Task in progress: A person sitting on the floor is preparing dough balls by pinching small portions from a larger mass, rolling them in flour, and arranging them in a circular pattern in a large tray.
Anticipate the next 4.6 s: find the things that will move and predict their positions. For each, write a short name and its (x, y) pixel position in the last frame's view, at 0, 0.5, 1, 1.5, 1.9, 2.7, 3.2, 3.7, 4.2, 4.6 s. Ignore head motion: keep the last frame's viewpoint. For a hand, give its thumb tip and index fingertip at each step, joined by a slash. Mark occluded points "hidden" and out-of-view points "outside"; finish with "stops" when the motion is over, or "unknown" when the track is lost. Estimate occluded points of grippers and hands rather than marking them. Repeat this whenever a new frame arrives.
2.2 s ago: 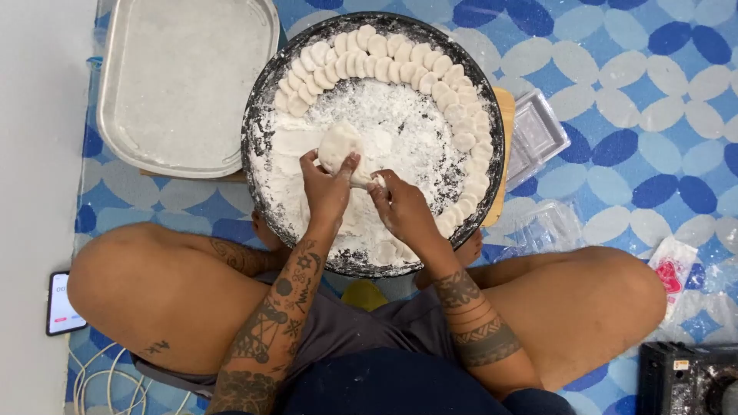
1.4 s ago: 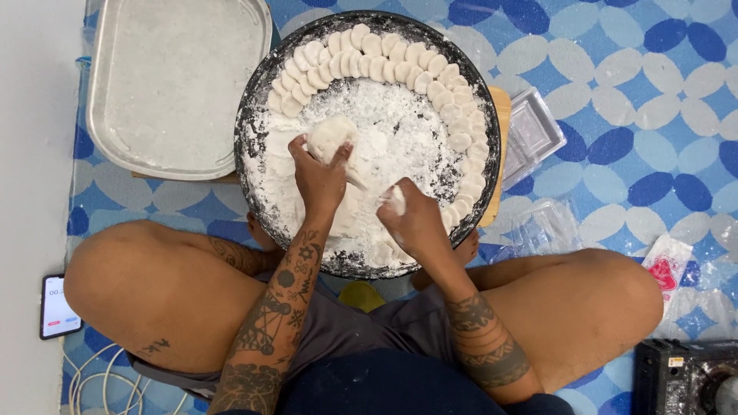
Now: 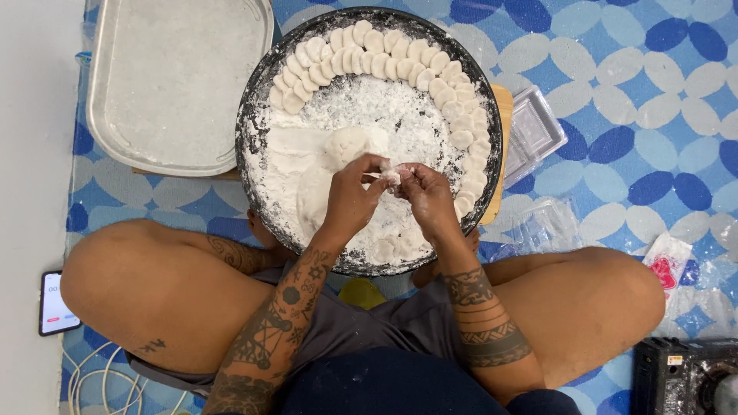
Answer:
small piece of white dough: (390, 176) (366, 179) (363, 182) (385, 205) (402, 180) (410, 167) (414, 159) (418, 151) (421, 143) (395, 158)
left hand: (390, 177)/(388, 164) (360, 167)/(354, 150) (356, 172)/(357, 157) (359, 165)/(355, 153) (398, 184)/(392, 161) (377, 160)/(372, 149) (362, 164)/(356, 157) (359, 164)/(354, 157) (364, 169)/(359, 156) (392, 176)/(388, 150)
right hand: (405, 170)/(396, 166) (351, 195)/(366, 176) (361, 195)/(364, 184) (381, 212)/(379, 202) (418, 180)/(415, 168) (406, 170)/(409, 163) (367, 205)/(378, 190) (430, 144)/(437, 137) (419, 146)/(421, 138) (408, 164)/(408, 150)

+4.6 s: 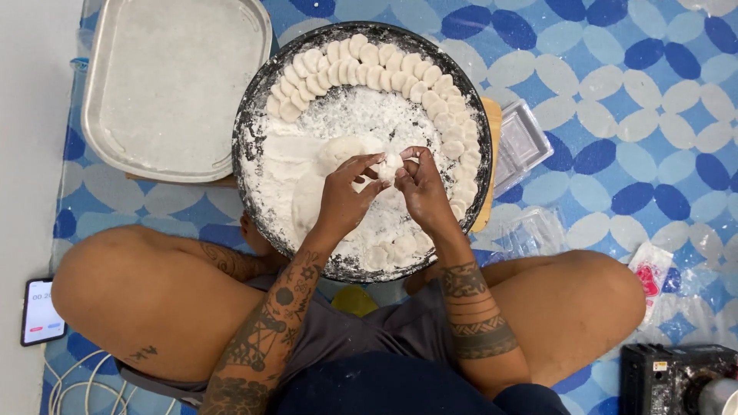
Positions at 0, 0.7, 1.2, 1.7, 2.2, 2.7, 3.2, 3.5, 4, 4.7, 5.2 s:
small piece of white dough: (390, 166) (390, 180) (387, 172) (384, 180) (396, 179) (387, 181) (346, 173) (355, 171) (373, 168) (389, 173) (391, 179)
left hand: (387, 183)/(383, 157) (384, 187)/(382, 173) (375, 181)/(379, 171) (380, 185)/(378, 181) (386, 186)/(373, 156) (383, 186)/(385, 177) (356, 167)/(348, 158) (297, 164)/(289, 163) (368, 167)/(370, 159) (376, 173)/(384, 170) (384, 178)/(389, 176)
right hand: (402, 171)/(402, 158) (398, 172)/(396, 169) (397, 170)/(398, 168) (392, 172)/(393, 169) (394, 187)/(396, 173) (400, 170)/(395, 170) (386, 180)/(392, 160) (379, 178)/(385, 165) (376, 180)/(376, 156) (395, 172)/(389, 176) (405, 170)/(392, 174)

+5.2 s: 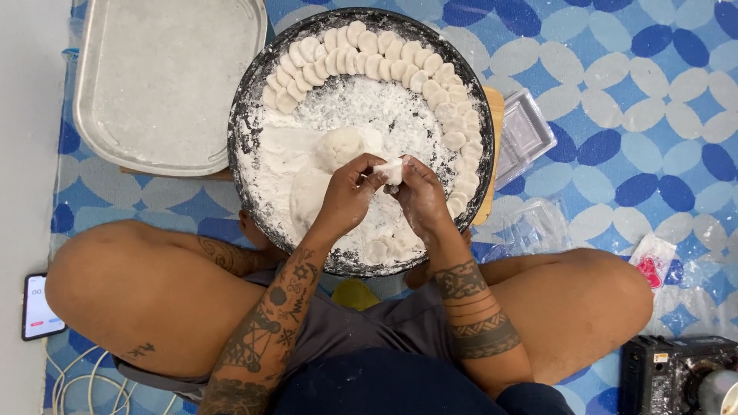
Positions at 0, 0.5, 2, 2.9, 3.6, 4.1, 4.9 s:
left hand: (382, 171)/(388, 169) (393, 186)/(394, 171) (383, 172)/(392, 171) (369, 169)/(373, 160) (379, 170)/(375, 154) (375, 164)/(380, 178) (385, 167)/(394, 168)
right hand: (404, 163)/(391, 167) (398, 166)/(383, 178) (381, 178)/(386, 163) (381, 172)/(387, 162) (388, 169)/(386, 162) (379, 178)/(388, 150) (396, 164)/(385, 162)

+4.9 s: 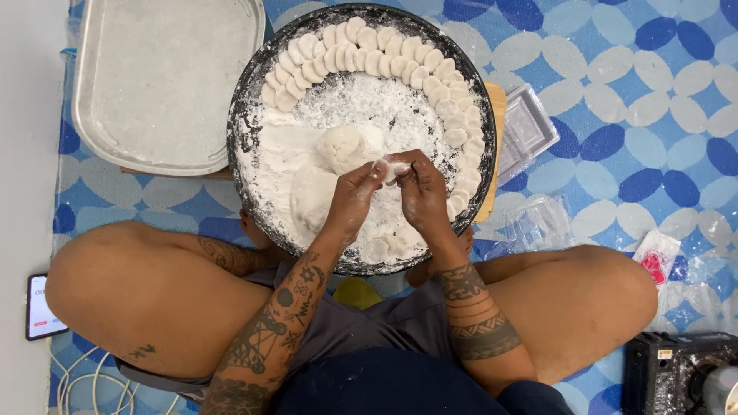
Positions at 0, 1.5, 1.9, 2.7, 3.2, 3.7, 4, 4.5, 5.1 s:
small piece of white dough: (393, 169) (378, 167) (383, 171) (387, 175) (388, 161) (387, 162) (384, 163) (393, 168) (391, 165)
left hand: (386, 165)/(395, 167) (373, 163)/(376, 156) (373, 161)/(385, 165) (387, 171)/(388, 167) (380, 164)/(375, 156) (377, 161)/(379, 160) (383, 163)/(383, 169) (393, 173)/(388, 172) (389, 168)/(386, 163)
right hand: (397, 162)/(386, 160) (385, 171)/(383, 156) (396, 171)/(402, 140) (384, 183)/(386, 141) (394, 167)/(394, 153) (387, 171)/(387, 148) (394, 171)/(393, 144) (405, 153)/(397, 167) (390, 164)/(392, 167)

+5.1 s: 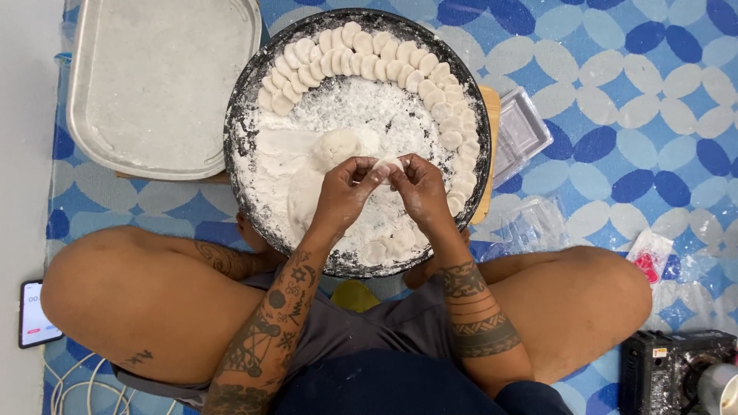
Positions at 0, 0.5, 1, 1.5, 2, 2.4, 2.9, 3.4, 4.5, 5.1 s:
small piece of white dough: (387, 167) (379, 174) (378, 170) (381, 171) (453, 143) stops
small piece of white dough: hidden hidden hidden hidden hidden hidden hidden hidden (375, 195) (353, 179)
left hand: (386, 170)/(383, 165) (368, 165)/(371, 169) (369, 161)/(373, 166) (383, 171)/(384, 171) (345, 178)/(338, 155) (337, 177)/(319, 143) (332, 177)/(321, 154) (342, 183)/(343, 170) (340, 174)/(339, 166) (340, 177)/(344, 169)
right hand: (387, 167)/(389, 169) (381, 181)/(392, 154) (379, 179)/(386, 153) (375, 181)/(385, 157) (457, 148)/(467, 138) (394, 162)/(395, 151) (347, 188)/(355, 164) (356, 184)/(354, 172) (371, 204)/(372, 201) (352, 184)/(357, 166)

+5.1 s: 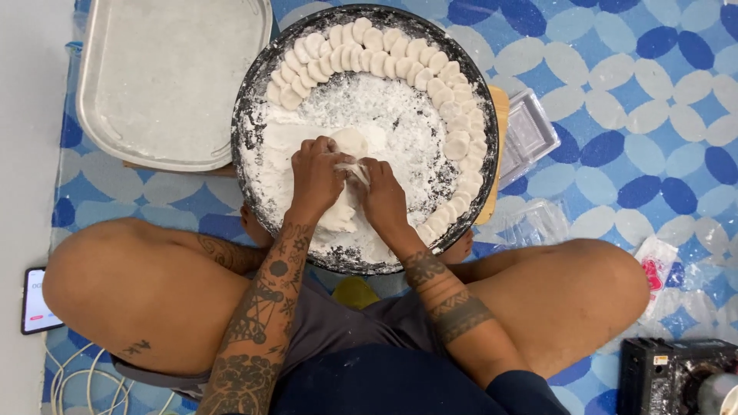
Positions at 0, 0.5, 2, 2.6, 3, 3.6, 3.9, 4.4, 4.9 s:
small piece of white dough: (359, 174) (363, 189) hidden (358, 178) (387, 177) (392, 179) (383, 168) (400, 171) (379, 166)
left hand: (346, 172)/(349, 164) (339, 170)/(345, 164) (299, 153)/(292, 162) (356, 172)/(359, 176) (390, 192)/(383, 182) (391, 186)/(382, 174) (381, 173)/(370, 172) (398, 184)/(367, 182) (374, 172)/(375, 159)
right hand: (357, 180)/(363, 161) (363, 197)/(363, 193) (386, 180)/(391, 157) (376, 180)/(383, 157) (396, 169)/(392, 167) (406, 170)/(399, 177) (388, 175)/(395, 164) (408, 168)/(398, 167) (390, 174)/(384, 166)

